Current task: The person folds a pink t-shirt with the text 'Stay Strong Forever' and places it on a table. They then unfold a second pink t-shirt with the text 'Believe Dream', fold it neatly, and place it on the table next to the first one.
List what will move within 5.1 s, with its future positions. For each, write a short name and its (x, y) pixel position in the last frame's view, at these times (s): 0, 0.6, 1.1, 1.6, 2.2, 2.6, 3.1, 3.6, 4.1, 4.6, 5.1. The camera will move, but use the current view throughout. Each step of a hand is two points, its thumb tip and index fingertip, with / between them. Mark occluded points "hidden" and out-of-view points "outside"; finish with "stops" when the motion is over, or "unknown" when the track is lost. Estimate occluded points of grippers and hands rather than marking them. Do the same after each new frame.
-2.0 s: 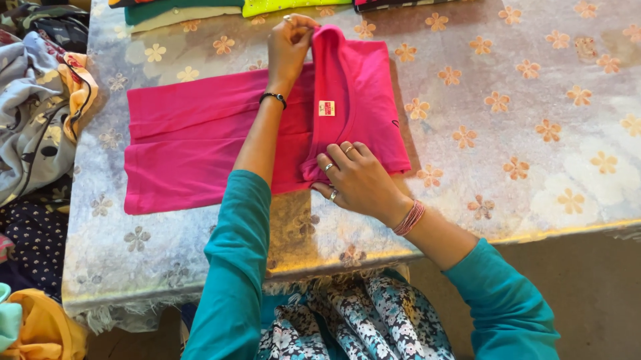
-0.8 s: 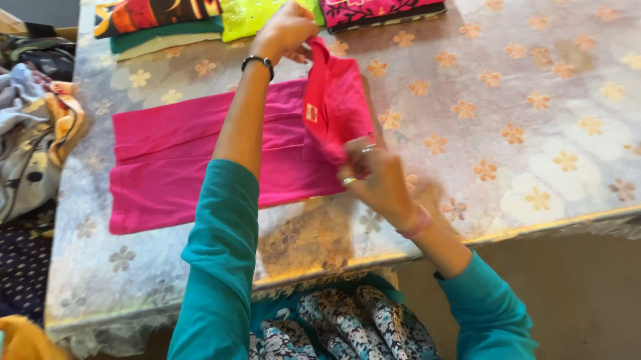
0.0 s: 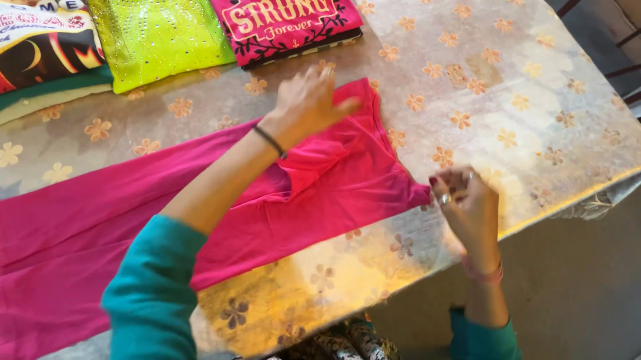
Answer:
pink 'Believe Dream' t-shirt: (235, 215) (203, 214) (211, 212) (204, 209) (206, 210) (210, 207) (212, 203) (217, 200) (213, 182) (196, 186) (202, 172)
left hand: (356, 106)/(328, 87) (292, 209)/(298, 195) (186, 176)/(184, 158) (168, 157)/(168, 147) (160, 156)/(161, 148) (165, 167)/(166, 152) (110, 216)/(109, 189) outside/(2, 178) (4, 168)/outside (9, 181)/outside (59, 176)/(56, 171)
right hand: (433, 177)/(439, 176) (371, 87)/(376, 97) (372, 82)/(374, 90) (360, 77)/(365, 83) (368, 78)/(376, 90) (384, 76)/(389, 72) (360, 86)/(373, 61) (361, 89)/(360, 79) (367, 62)/(371, 63) (320, 94)/(308, 76) (314, 107)/(330, 83)

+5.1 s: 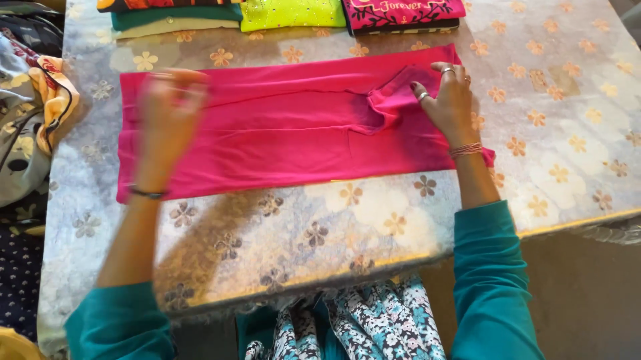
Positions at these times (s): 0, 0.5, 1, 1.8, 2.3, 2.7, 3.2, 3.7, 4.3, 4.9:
pink 'Believe Dream' t-shirt: (295, 125) (282, 123) (293, 118) (287, 126) (286, 124) (285, 123) (280, 123) (283, 124) (304, 121) (308, 119)
left hand: (206, 91)/(202, 87) (399, 109)/(391, 91) (389, 85)/(385, 70) (390, 100)/(382, 84) (409, 134)/(416, 116) (400, 179)/(406, 147) (390, 77)/(376, 84) (365, 94)/(364, 69) (256, 116)/(226, 74) (140, 89)/(117, 87)
right hand: (414, 86)/(435, 68) (428, 99)/(437, 70) (439, 131)/(433, 118) (448, 130)/(446, 118) (459, 133)/(454, 126) (457, 157)/(446, 149) (468, 59)/(475, 41) (383, 109)/(399, 72) (388, 111)/(407, 63) (264, 184)/(256, 146)

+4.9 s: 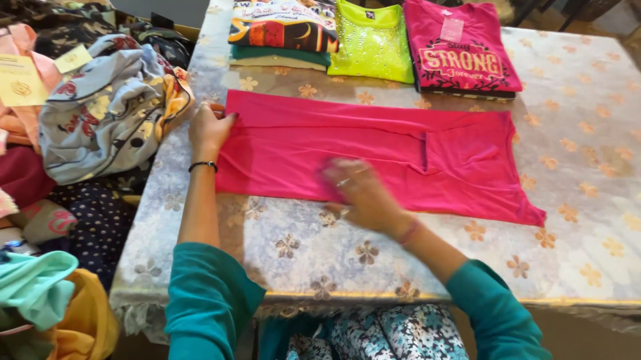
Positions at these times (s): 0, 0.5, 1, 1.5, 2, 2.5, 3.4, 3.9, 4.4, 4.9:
pink 'Believe Dream' t-shirt: (366, 157) (374, 159) (403, 153) (438, 162) (436, 151) (455, 148) (439, 148) (437, 154) (431, 148) (436, 152)
left hand: (235, 112)/(217, 108) (236, 114)/(218, 122) (279, 60)/(279, 65) (499, 101)/(487, 108) (521, 128)/(507, 130) (442, 164)/(443, 123) (427, 186)/(431, 161) (392, 112)/(372, 86) (372, 101)/(366, 100) (378, 178)/(362, 142)
right hand: (328, 202)/(327, 168) (220, 198)/(223, 184) (326, 152)/(334, 130) (511, 200)/(529, 182) (519, 209)/(539, 196) (537, 180)/(558, 166) (485, 147)/(507, 130) (508, 183)/(531, 192) (518, 176)/(517, 170) (517, 181)/(523, 176)

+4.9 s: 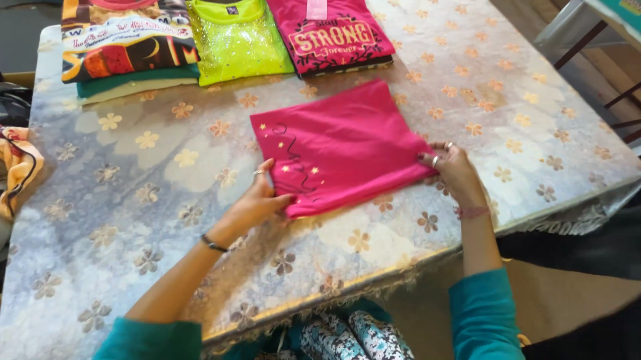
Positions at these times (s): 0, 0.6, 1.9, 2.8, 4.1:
pink 'Believe Dream' t-shirt: (340, 150) (325, 177) (283, 166) (264, 183) (250, 185)
left hand: (289, 193)/(265, 158) (386, 219)/(391, 184) (199, 113)/(208, 110) (225, 238)/(214, 207) (282, 84)/(277, 95)
right hand: (422, 157)/(427, 150) (420, 207)/(427, 194) (338, 83)/(335, 75) (327, 217)/(329, 168) (308, 99)/(306, 94)

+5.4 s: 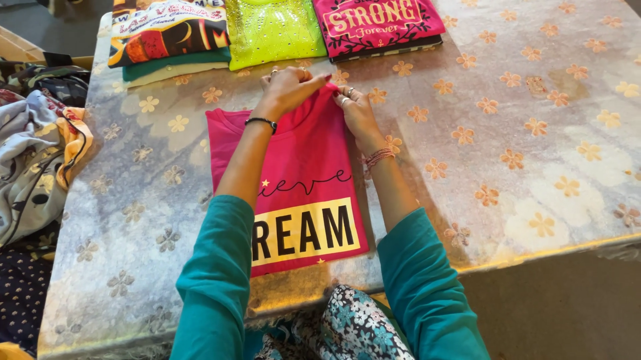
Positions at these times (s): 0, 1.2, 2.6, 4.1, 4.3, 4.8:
pink 'Believe Dream' t-shirt: (290, 180) (291, 178) (284, 189) (307, 183) stops
left hand: (326, 81)/(310, 90) (324, 73)/(317, 70) (272, 122)/(274, 107) (266, 147)/(242, 121) stops
right hand: (336, 96)/(328, 91) (332, 89)/(333, 101) (354, 72)/(349, 73) (347, 92)/(344, 91) (343, 95)/(341, 93) (358, 74)/(353, 72)

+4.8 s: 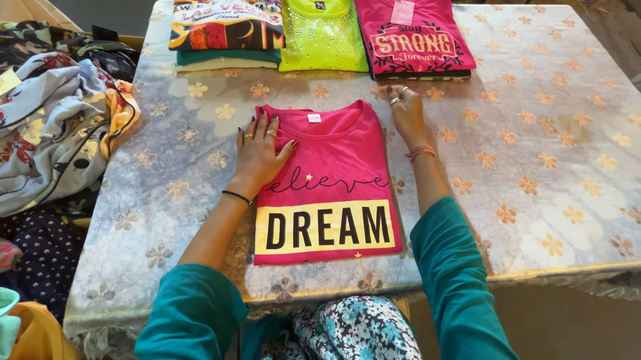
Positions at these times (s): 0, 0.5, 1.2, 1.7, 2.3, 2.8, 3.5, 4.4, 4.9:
pink 'Believe Dream' t-shirt: (324, 182) (326, 183) (330, 181) (332, 182) (326, 182) (329, 179) (333, 10) (329, 17) (325, 23)
left hand: (293, 144)/(274, 116) (305, 145)/(280, 110) (326, 163)/(295, 127) (275, 145)/(257, 149) (285, 170)/(271, 138) (288, 157)/(278, 118) (293, 37)/outside (286, 9)/outside (356, 52)/(353, 14)
right hand: (387, 91)/(381, 89) (337, 137)/(348, 107) (343, 147)/(356, 113) (375, 141)/(391, 146) (377, 158)/(381, 126) (375, 160)/(367, 123) (399, 49)/outside (370, 11)/outside (443, 21)/(462, 15)

